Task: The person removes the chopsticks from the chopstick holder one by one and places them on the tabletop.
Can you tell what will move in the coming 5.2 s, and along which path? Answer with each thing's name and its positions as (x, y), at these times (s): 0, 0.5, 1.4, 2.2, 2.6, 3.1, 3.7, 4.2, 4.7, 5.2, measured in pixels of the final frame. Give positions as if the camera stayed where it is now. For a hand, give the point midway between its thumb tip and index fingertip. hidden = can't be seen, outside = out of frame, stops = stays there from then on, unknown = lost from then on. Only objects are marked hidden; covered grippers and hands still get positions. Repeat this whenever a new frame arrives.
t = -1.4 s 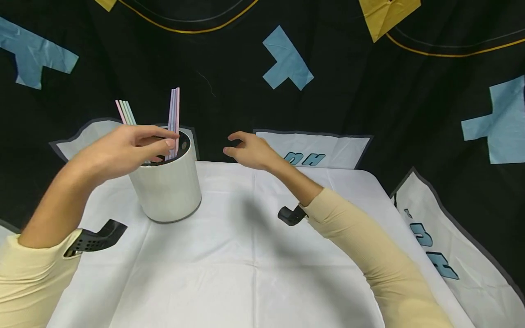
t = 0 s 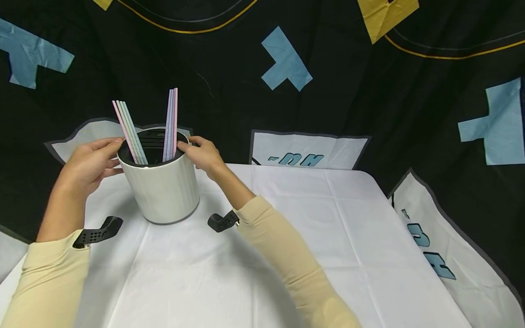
white ribbed chopstick holder: (160, 178) (160, 178) (182, 180) (237, 184) (246, 186) stops
pink chopstick: (176, 126) (176, 126) (176, 126) (176, 126) (176, 126) (176, 126) (176, 126) (176, 126) (272, 140) (275, 136)
left hand: (124, 138) (127, 143) (151, 144) (210, 150) (221, 152) stops
right hand: (184, 140) (184, 140) (208, 145) (262, 151) (272, 152) (272, 153) (272, 154) (275, 144) (271, 151) (275, 143)

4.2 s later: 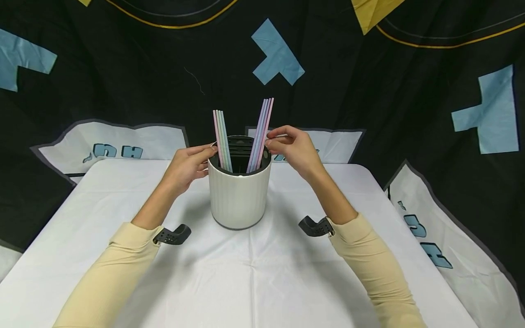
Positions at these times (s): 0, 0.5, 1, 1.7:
pink chopstick: (265, 136) (265, 136) (268, 132) (300, 93)
right hand: (268, 141) (265, 147) (268, 139) (302, 93)

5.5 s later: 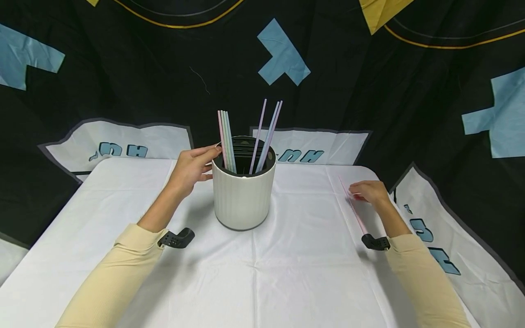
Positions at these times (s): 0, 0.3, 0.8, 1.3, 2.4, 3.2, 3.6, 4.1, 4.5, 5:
purple chopstick: (271, 138) (271, 138) (271, 138) (271, 138) (271, 138) (286, 121) (313, 103) (328, 120) (337, 139) (348, 173)
right hand: (351, 186) (337, 167) (302, 145) (273, 145) (270, 148) (287, 120) (318, 98) (332, 111) (340, 129) (350, 163)

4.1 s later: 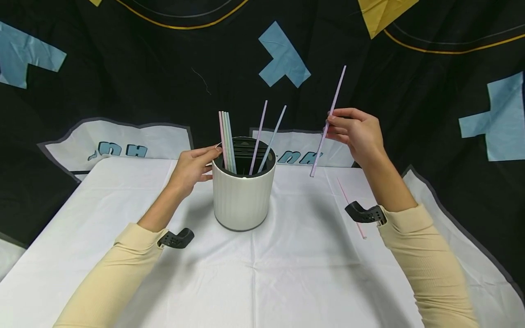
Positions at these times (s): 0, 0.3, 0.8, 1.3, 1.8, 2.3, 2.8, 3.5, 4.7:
purple chopstick: (328, 122) (337, 141) (347, 174) (348, 201) (345, 208) stops
right hand: (332, 113) (339, 131) (349, 165) (349, 187) (346, 195) (346, 199) (346, 200) (344, 189) (285, 141)

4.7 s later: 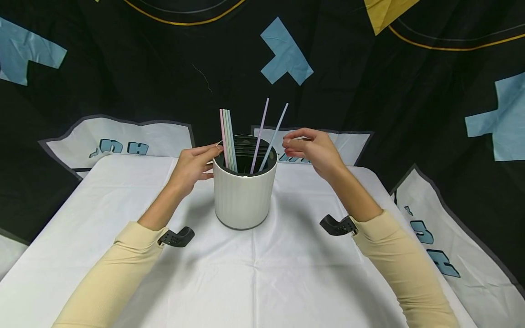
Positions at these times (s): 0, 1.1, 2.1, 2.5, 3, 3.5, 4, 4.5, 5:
light blue chopstick: (273, 138) (273, 138) (319, 112) (332, 127) (345, 157) (347, 181) (345, 196) (345, 205) (343, 208)
right hand: (287, 140) (273, 145) (327, 102) (340, 114) (349, 144) (349, 169) (346, 184) (343, 192) (343, 196)

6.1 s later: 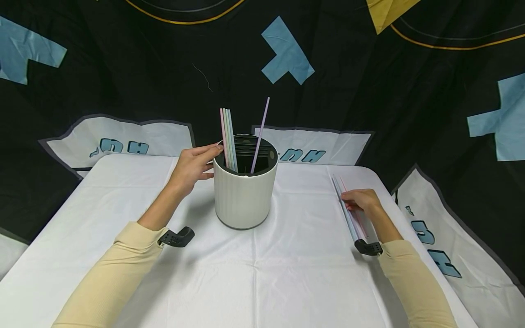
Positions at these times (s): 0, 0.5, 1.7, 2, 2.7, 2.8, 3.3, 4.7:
purple chopstick: (260, 136) (260, 136) (260, 136) (260, 136) (266, 134) (269, 133) (296, 116) (335, 182)
right hand: (343, 196) (344, 195) (278, 141) (263, 145) (266, 140) (269, 137) (302, 109) (336, 172)

